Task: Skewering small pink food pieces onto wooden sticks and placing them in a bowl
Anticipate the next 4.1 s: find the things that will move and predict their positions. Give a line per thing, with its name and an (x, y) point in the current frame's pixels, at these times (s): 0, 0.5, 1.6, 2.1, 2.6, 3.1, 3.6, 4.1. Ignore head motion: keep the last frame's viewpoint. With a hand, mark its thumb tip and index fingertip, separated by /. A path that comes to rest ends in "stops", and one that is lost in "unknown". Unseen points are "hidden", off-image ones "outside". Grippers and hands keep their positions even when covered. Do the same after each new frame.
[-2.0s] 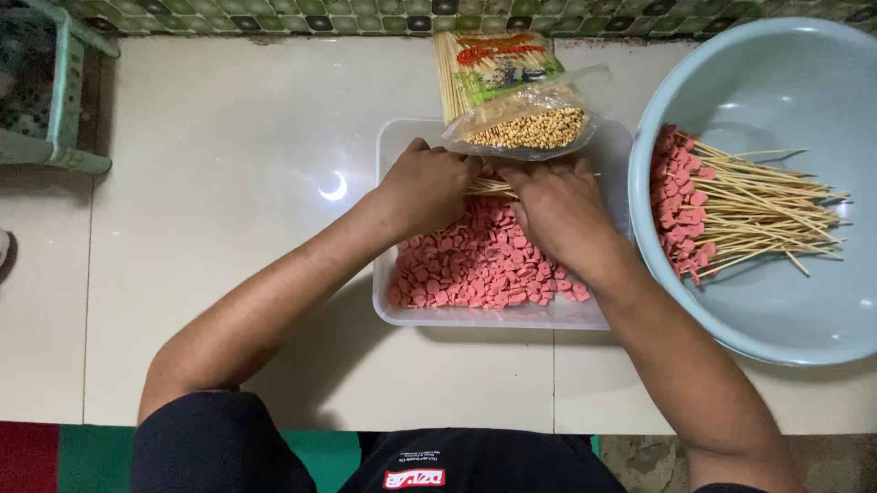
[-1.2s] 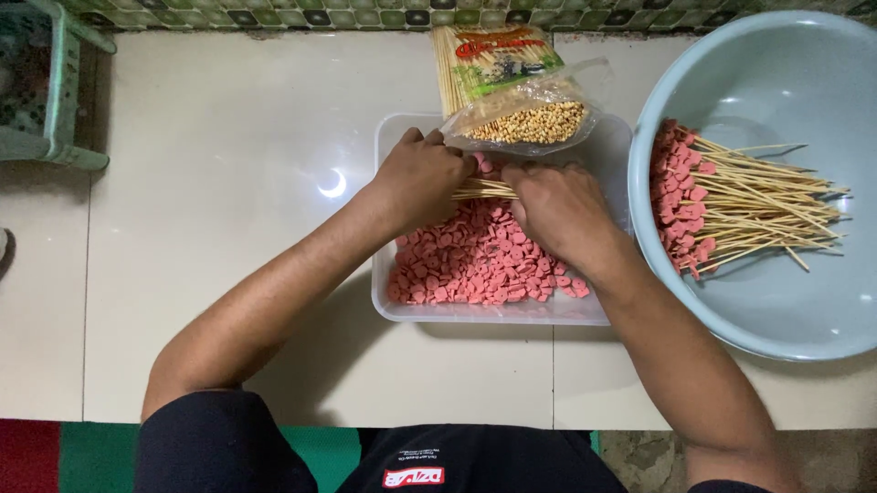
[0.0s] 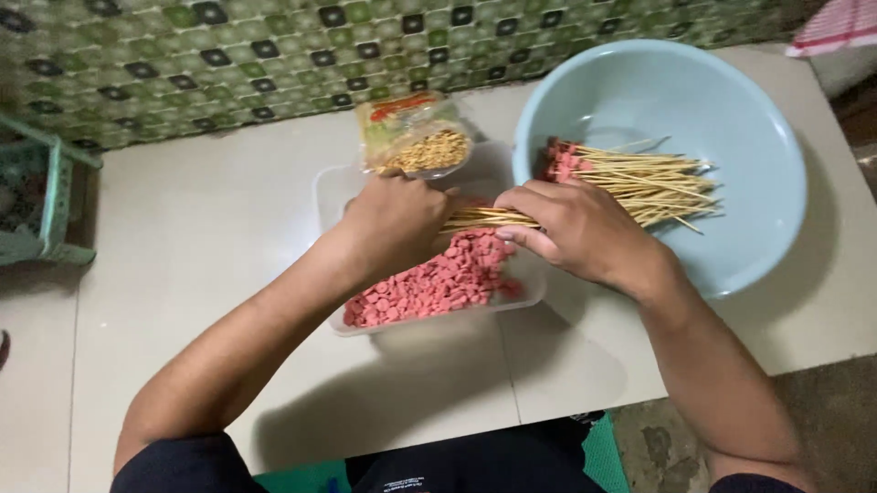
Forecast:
bunch of skewers tipped with pink pieces: (482, 218) (614, 183) (610, 161) (604, 162) (564, 146) stops
plastic bag of skewers: (414, 136) (414, 136) (414, 136) (414, 136) (414, 136) (414, 136) (414, 136) (377, 135)
left hand: (445, 240)/(445, 207) (569, 193)/(571, 176) (567, 163)/(584, 141) (591, 173)/(579, 150) (554, 187)/(552, 150) (427, 228)/(424, 185) (331, 236)/(323, 203) (291, 172)/(287, 175)
right hand: (505, 238)/(498, 211) (642, 205)/(633, 176) (640, 164)/(633, 149) (631, 166)/(628, 152) (590, 176)/(585, 156) (456, 207)/(451, 185) (374, 200)/(370, 183) (349, 184)/(332, 164)

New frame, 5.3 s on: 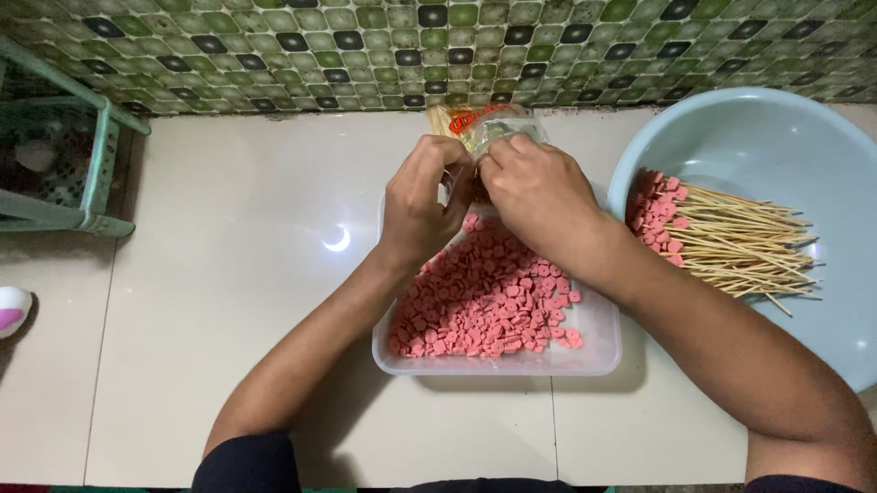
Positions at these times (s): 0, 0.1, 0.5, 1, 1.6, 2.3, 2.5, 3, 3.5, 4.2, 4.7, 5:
bunch of plain wooden skewers: hidden hidden hidden hidden (515, 170) (507, 214) (507, 227) (506, 221) (515, 256) (568, 304) (591, 271) (551, 265)
plastic bag of skewers: (491, 134) (490, 133) (490, 133) (496, 134) (504, 144) (505, 150) (501, 145) (495, 146) (505, 155) (501, 162) stops
left hand: (470, 161)/(469, 165) (471, 163)/(469, 167) (464, 161)/(466, 164) (456, 163)/(463, 164) (504, 188)/(506, 171) (509, 199)/(515, 196) (510, 206)/(518, 203) (516, 252)/(514, 188) (490, 198)/(502, 181) (456, 223)/(510, 189) (421, 199)/(475, 185) (422, 226)/(476, 218)
right hand: (495, 177)/(497, 177) (494, 179)/(495, 180) (491, 177)/(494, 178) (498, 182)/(500, 181) (504, 197)/(506, 196) (537, 220)/(525, 181) (498, 205)/(491, 170) (498, 241)/(491, 213) (496, 237)/(489, 234) (516, 274)/(517, 267) (555, 263)/(547, 261) (509, 267)/(500, 260)

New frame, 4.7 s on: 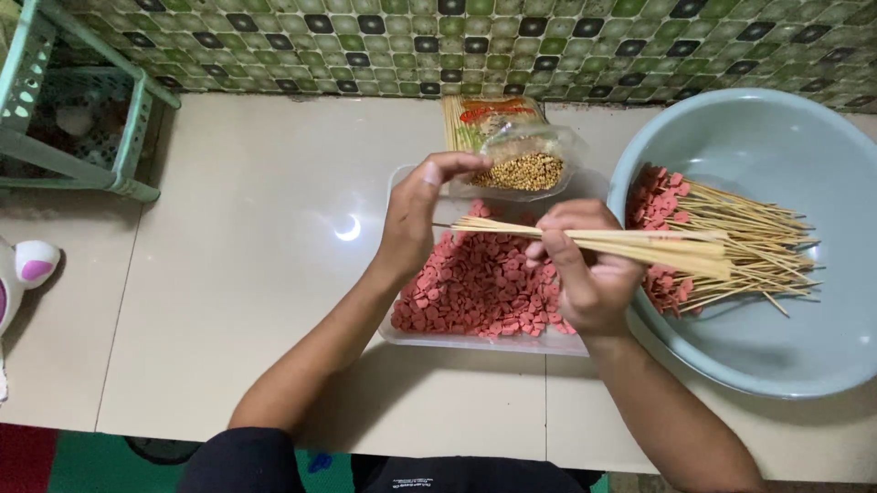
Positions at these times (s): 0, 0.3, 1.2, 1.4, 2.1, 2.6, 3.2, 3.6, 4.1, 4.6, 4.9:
bunch of plain wooden skewers: (582, 240) (546, 236) (542, 257) (521, 265) (510, 271) (490, 286) (493, 283) (491, 290) (507, 280) stops
left hand: (428, 166)/(479, 158) (427, 189)/(478, 189) (483, 261)/(465, 271) (463, 263)/(446, 277) (454, 249)/(433, 267) (471, 254)/(455, 266) (478, 251)/(476, 271) (481, 264)/(492, 264) (447, 248)/(454, 251) (432, 273)/(434, 265) (435, 276)/(434, 262)
right hand: (549, 231)/(542, 230) (507, 237)/(499, 232) (519, 250)/(503, 247) (555, 247)/(528, 244) (522, 265)/(514, 258) (492, 299)/(497, 290) (501, 294)/(508, 288) (501, 297)/(496, 286) (504, 296)/(503, 279) (506, 288)/(499, 272) (505, 287)/(498, 270)

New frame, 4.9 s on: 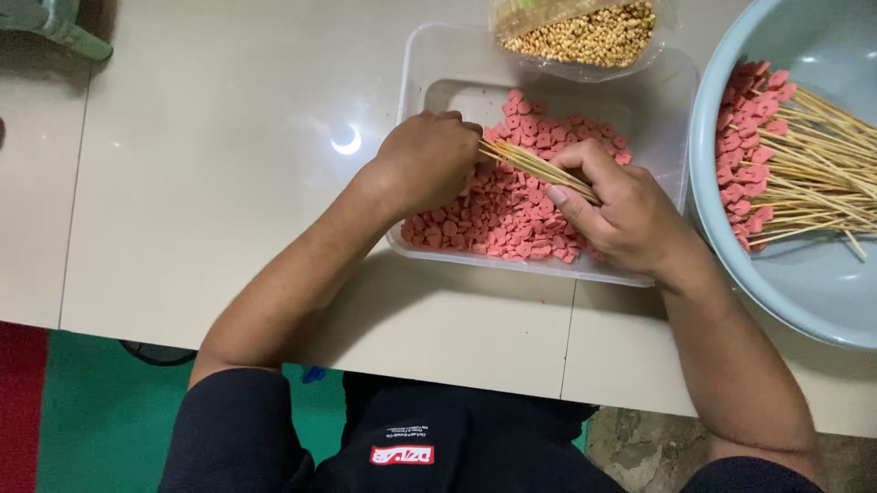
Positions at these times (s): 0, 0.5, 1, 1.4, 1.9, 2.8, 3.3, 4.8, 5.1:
bunch of plain wooden skewers: (559, 177) (558, 175) (562, 162) (571, 155) (578, 158) (574, 158) (573, 159) (574, 155) (573, 134)
small pink food piece: hidden hidden (486, 123) (490, 108) (486, 105) (492, 115) (494, 119) hidden hidden
left hand: (459, 180)/(459, 164) (470, 181)/(477, 164) (486, 122)/(503, 92) (486, 112)/(503, 87) (481, 107)/(489, 89) (489, 122)/(493, 99) (494, 125)/(499, 107) (488, 126)/(478, 128) (501, 122)/(484, 105)
right hand: (555, 193)/(548, 170) (555, 191)/(549, 168) (573, 184)/(564, 158) (575, 180)/(566, 159) (573, 179)/(568, 159) (574, 182)/(564, 158) (572, 181)/(564, 159) (597, 172)/(573, 144) (589, 154)/(591, 141)

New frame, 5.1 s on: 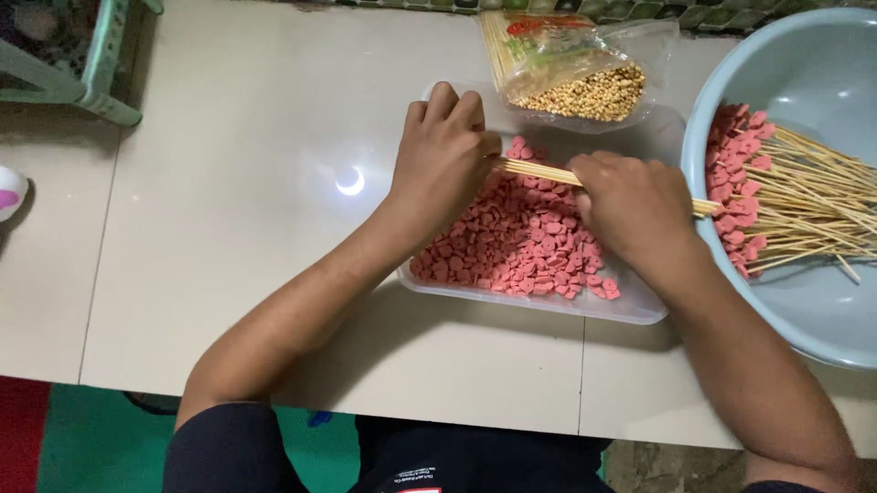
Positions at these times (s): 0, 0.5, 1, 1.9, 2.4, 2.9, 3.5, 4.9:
bunch of plain wooden skewers: (573, 178) (565, 175) (565, 201) (562, 200) (570, 191) (571, 189) (569, 186) (580, 192)
left hand: (506, 169)/(489, 153) (469, 152)/(471, 158) (463, 149)/(481, 137) (491, 226)/(511, 206) (497, 224)/(527, 191) (493, 212)/(514, 198) (497, 236)/(509, 211) (494, 229)/(501, 212)
right hand: (588, 196)/(589, 183) (581, 182)/(576, 176) (579, 205)/(575, 196) (569, 221)/(554, 195) (570, 211)/(557, 186) (571, 206)/(556, 187) (573, 205)/(553, 180) (578, 209)/(566, 173)

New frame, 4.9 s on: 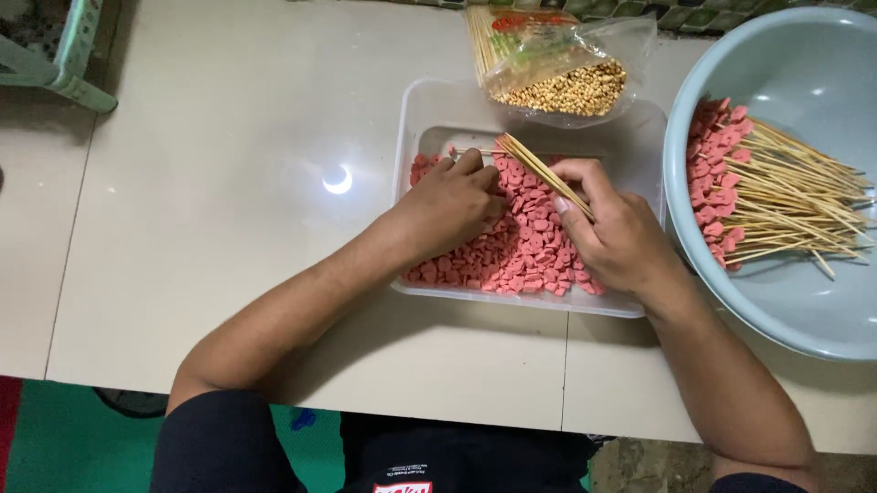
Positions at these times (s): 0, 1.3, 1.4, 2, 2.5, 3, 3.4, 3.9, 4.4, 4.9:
bunch of plain wooden skewers: (565, 189) (560, 193) (561, 192) (570, 183) (580, 175) (581, 186) stops
small pink food piece: hidden hidden hidden (499, 169) (510, 139) (508, 137) (510, 134) (509, 134) (512, 137) (520, 145)
left hand: (480, 228)/(487, 212) (479, 239)/(480, 215) (477, 233)/(481, 214) (515, 174)/(520, 168) (500, 143)/(502, 132) (500, 142)/(499, 130) (505, 143)/(499, 135) (500, 143)/(501, 139) (502, 146)/(500, 144) (510, 157)/(509, 155)
right hand: (562, 207)/(550, 171) (560, 205)/(554, 183) (558, 209)/(554, 183) (568, 199)/(562, 183) (577, 194)/(575, 186) (569, 197)/(574, 189) (575, 194)/(576, 188) (570, 196)/(580, 189) (570, 195)/(583, 192) (569, 195)/(579, 186)

